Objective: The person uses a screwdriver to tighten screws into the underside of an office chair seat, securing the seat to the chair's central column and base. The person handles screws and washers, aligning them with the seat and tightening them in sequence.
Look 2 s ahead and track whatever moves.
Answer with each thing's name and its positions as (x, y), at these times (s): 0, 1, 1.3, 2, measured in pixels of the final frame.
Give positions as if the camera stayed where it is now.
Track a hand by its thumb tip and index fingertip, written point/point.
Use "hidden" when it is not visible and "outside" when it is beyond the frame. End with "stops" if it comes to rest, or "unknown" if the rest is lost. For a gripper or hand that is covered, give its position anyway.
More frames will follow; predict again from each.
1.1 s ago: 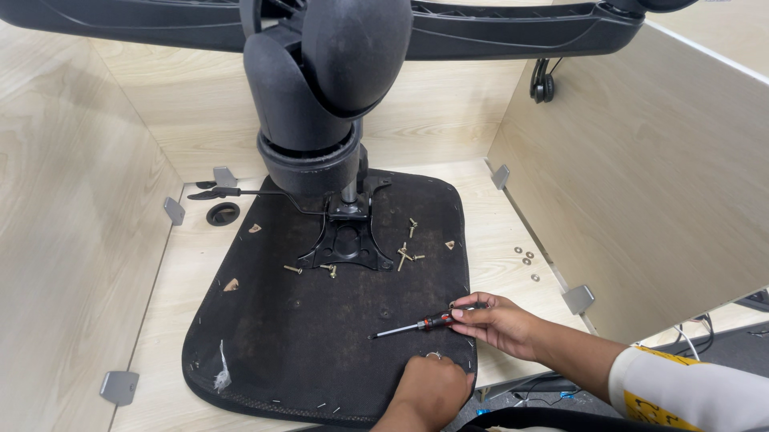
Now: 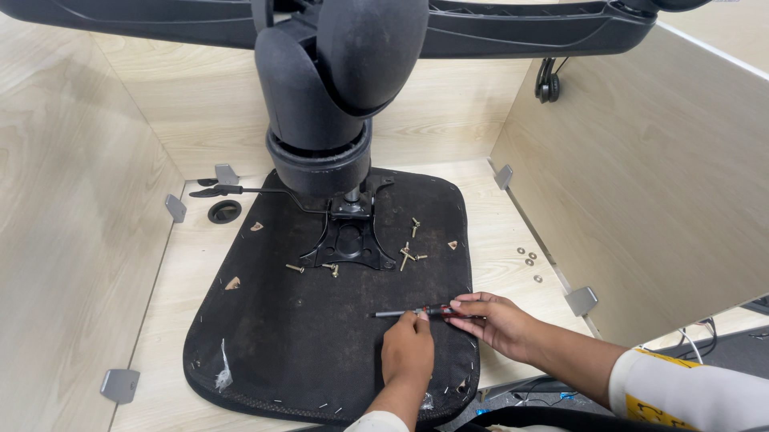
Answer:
red and black screwdriver: (427, 312) (405, 302) (416, 286) (424, 262)
small metal screw: hidden hidden (385, 293) (369, 289)
left hand: (422, 314)/(423, 331) (376, 293)/(398, 309) (388, 296)/(392, 301) (374, 300)/(359, 293)
right hand: (457, 303)/(458, 301) (436, 327)/(436, 303) (436, 312)/(440, 295) (433, 290)/(447, 279)

